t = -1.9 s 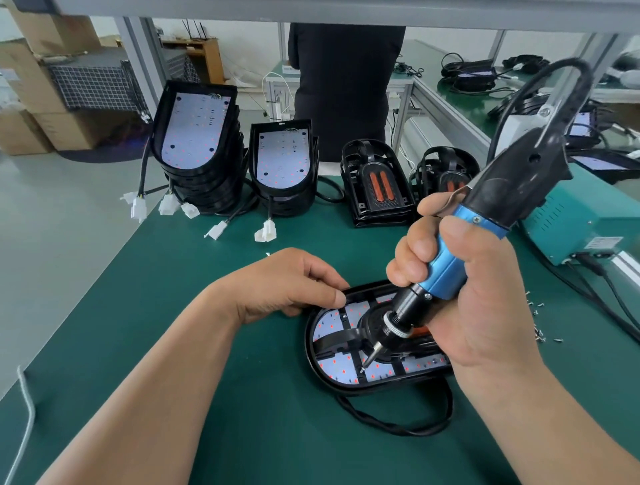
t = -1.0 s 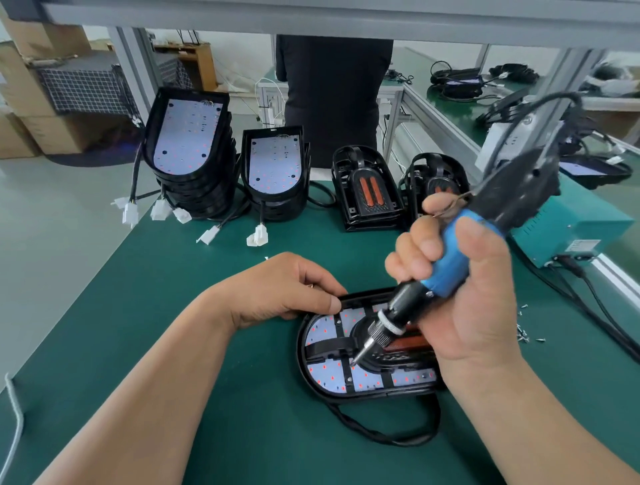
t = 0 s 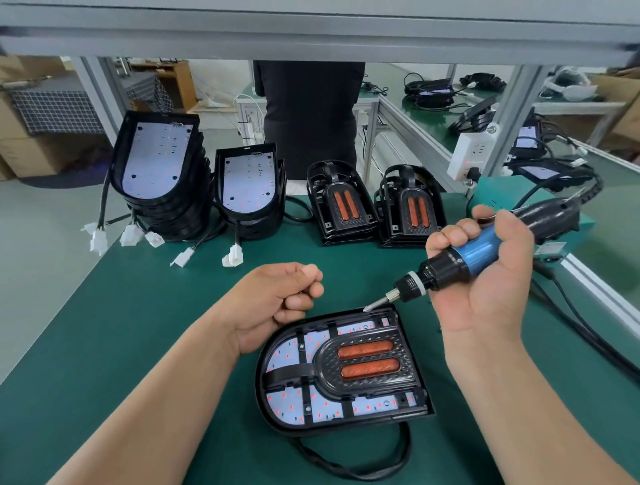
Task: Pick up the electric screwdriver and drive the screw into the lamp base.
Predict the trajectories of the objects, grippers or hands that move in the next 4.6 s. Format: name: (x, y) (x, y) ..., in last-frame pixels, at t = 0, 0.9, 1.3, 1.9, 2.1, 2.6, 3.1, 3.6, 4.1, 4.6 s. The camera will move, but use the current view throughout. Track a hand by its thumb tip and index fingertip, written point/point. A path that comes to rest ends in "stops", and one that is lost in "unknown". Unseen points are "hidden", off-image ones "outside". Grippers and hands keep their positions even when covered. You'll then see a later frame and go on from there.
blue and black electric screwdriver: (480, 250) (455, 239) (456, 237) (454, 237) (454, 236) (446, 234) (446, 235) (445, 235) (448, 239) (446, 231)
left hand: (315, 273)/(317, 283) (336, 283)/(340, 287) (332, 296)/(350, 289) (338, 283)/(340, 293) (341, 286)/(342, 295) (337, 299)/(344, 292) (339, 300)/(344, 291) (342, 303)/(344, 297) (341, 302)/(342, 294) (337, 300)/(339, 291)
right hand: (486, 213)/(475, 216) (457, 204)/(450, 208) (460, 201)/(453, 204) (458, 199)/(450, 204) (457, 200)/(451, 203) (450, 197)/(446, 200) (451, 197)/(447, 201) (448, 198)/(446, 203) (447, 209)/(443, 213) (461, 199)/(442, 190)

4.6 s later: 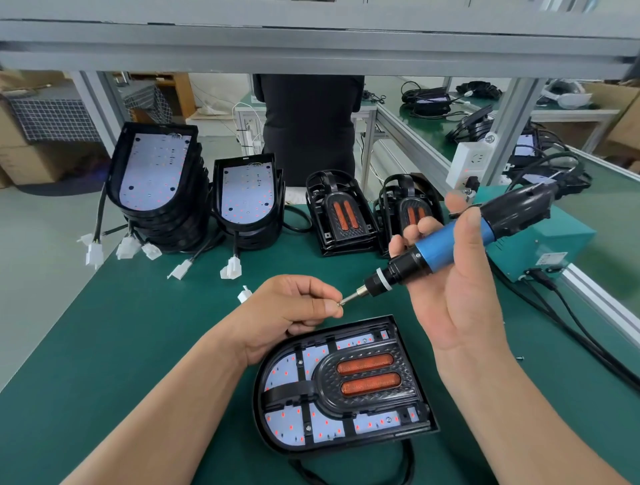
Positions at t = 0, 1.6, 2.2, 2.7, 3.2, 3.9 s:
blue and black electric screwdriver: (447, 244) (503, 240) (479, 250) (456, 241) (464, 249) (480, 258)
small silver screw: (340, 304) (383, 330) (378, 334) (375, 338) (378, 343) hidden
left hand: (337, 314)/(340, 305) (350, 332)/(346, 334) (351, 332)/(348, 335) (347, 335)/(338, 343) (349, 339)/(345, 345) (319, 283)/(326, 291)
right hand: (462, 212)/(443, 202) (502, 207)/(481, 213) (471, 212)/(460, 204) (422, 230)/(426, 220) (436, 235)/(426, 212) (482, 222)/(471, 222)

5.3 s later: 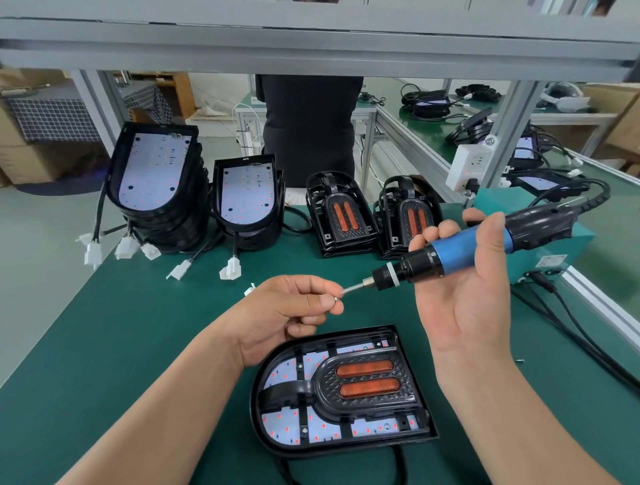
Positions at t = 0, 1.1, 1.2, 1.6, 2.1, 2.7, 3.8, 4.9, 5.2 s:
blue and black electric screwdriver: (465, 250) (442, 259) (439, 257) (458, 264) (511, 253) (482, 268) (464, 305) (606, 247) (583, 284)
assembled black lamp with orange reflectors: (341, 389) (341, 389) (341, 389) (341, 389) (336, 377) (324, 357) (326, 358) (316, 352) (315, 352)
small silver screw: (336, 298) (337, 304) (336, 304) (345, 295) (398, 354) (390, 365) (384, 378) hidden hidden
left hand: (333, 309)/(341, 299) (331, 313)/(336, 303) (332, 313)/(336, 302) (324, 301)/(335, 306) (338, 331)/(334, 334) (327, 314)/(315, 312) (328, 312)/(315, 314) (321, 310)/(312, 312) (321, 309)/(311, 313)
right hand: (486, 217)/(462, 221) (444, 230)/(437, 239) (443, 230)/(434, 237) (469, 231)/(455, 239) (501, 216)/(478, 215) (464, 229)/(453, 218) (426, 281)/(423, 266) (602, 206)/(568, 225) (532, 278)/(534, 278)

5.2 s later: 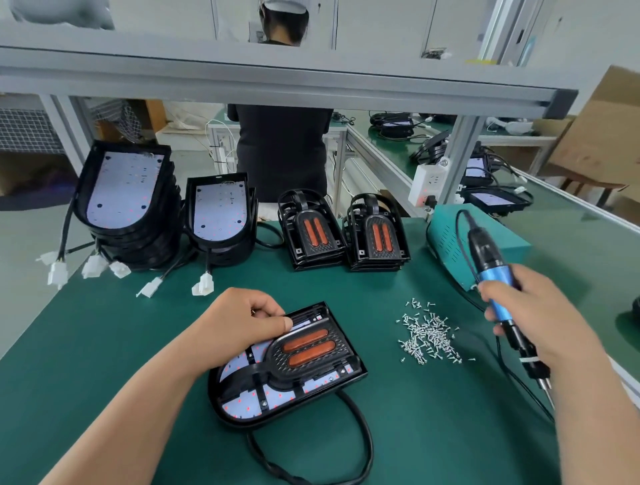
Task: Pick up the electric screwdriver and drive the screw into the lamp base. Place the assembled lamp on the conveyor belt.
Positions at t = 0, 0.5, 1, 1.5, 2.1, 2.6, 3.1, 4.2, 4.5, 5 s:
blue and black electric screwdriver: (498, 288) (475, 301) (473, 304) (477, 314) stops
assembled black lamp with orange reflectors: (287, 362) (286, 364) (285, 367) (287, 365) (286, 365) (272, 354) (283, 336) (469, 237) (584, 212) (616, 257)
left hand: (292, 321)/(282, 325) (295, 320)/(284, 324) (277, 295)/(276, 318) (241, 318)/(209, 351) (270, 299)/(251, 332) (287, 306)/(260, 341) (277, 284)/(285, 313) (261, 278)/(277, 314) stops
right hand: (478, 285)/(480, 284) (456, 308)/(488, 315) (455, 313)/(473, 301) (401, 295)/(399, 286) (331, 338)/(325, 302) (334, 356)/(329, 341) (343, 343)/(340, 345) (512, 228)/(500, 225) (629, 222)/(616, 221) (628, 265)/(629, 259)

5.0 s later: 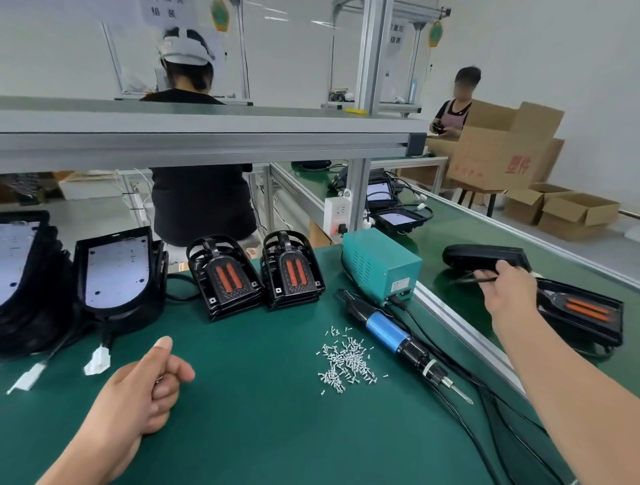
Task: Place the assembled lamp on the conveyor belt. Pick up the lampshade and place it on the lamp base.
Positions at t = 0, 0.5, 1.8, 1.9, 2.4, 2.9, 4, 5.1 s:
assembled black lamp with orange reflectors: (485, 259) (480, 270) hidden hidden hidden hidden (368, 305) (368, 305)
black lamp base with white LED board: (15, 260) (15, 260) (15, 260) (15, 260) (1, 263) (61, 245) (273, 347) (250, 426)
left hand: (164, 341)/(187, 379) (164, 340)/(185, 378) (146, 377)/(163, 348) (148, 377)/(168, 350) (149, 376)/(173, 351) (146, 362)/(152, 351) (175, 353)/(192, 369) (204, 388)/(204, 397)
right hand: (493, 264)/(492, 259) (474, 278)/(473, 277) (89, 277)/(85, 288) (55, 269)/(64, 283) (38, 262)/(48, 260) (90, 248)/(106, 254) (275, 386)/(273, 385) (289, 276)/(303, 271)

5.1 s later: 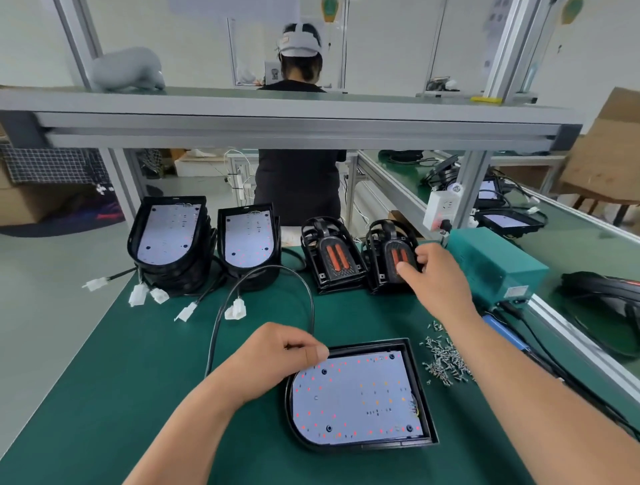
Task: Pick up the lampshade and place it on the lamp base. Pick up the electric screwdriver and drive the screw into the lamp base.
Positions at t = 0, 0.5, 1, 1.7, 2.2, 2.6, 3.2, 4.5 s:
blue and black electric screwdriver: (508, 335) (508, 335) (508, 335) (508, 335) (508, 335) (508, 335) (496, 331) (495, 283)
black lamp base with white LED board: (358, 395) (362, 410) (363, 413) (350, 416) (353, 413) (360, 415) stops
black lampshade with orange reflectors: (393, 254) (392, 251) (377, 274) (366, 407) (369, 406) stops
left hand: (327, 351)/(325, 358) (327, 365)/(321, 373) (322, 346)/(318, 374) (332, 351)/(305, 379) (337, 366)/(336, 365) (336, 365)/(333, 365) (294, 350)/(312, 346) (314, 335)/(319, 332)
right hand: (399, 264)/(411, 262) (390, 266)/(409, 251) (399, 305)/(395, 263) (400, 427)/(369, 381) (400, 427)/(368, 385) (405, 403)/(383, 365) (488, 343)/(504, 335) (477, 268)/(473, 276)

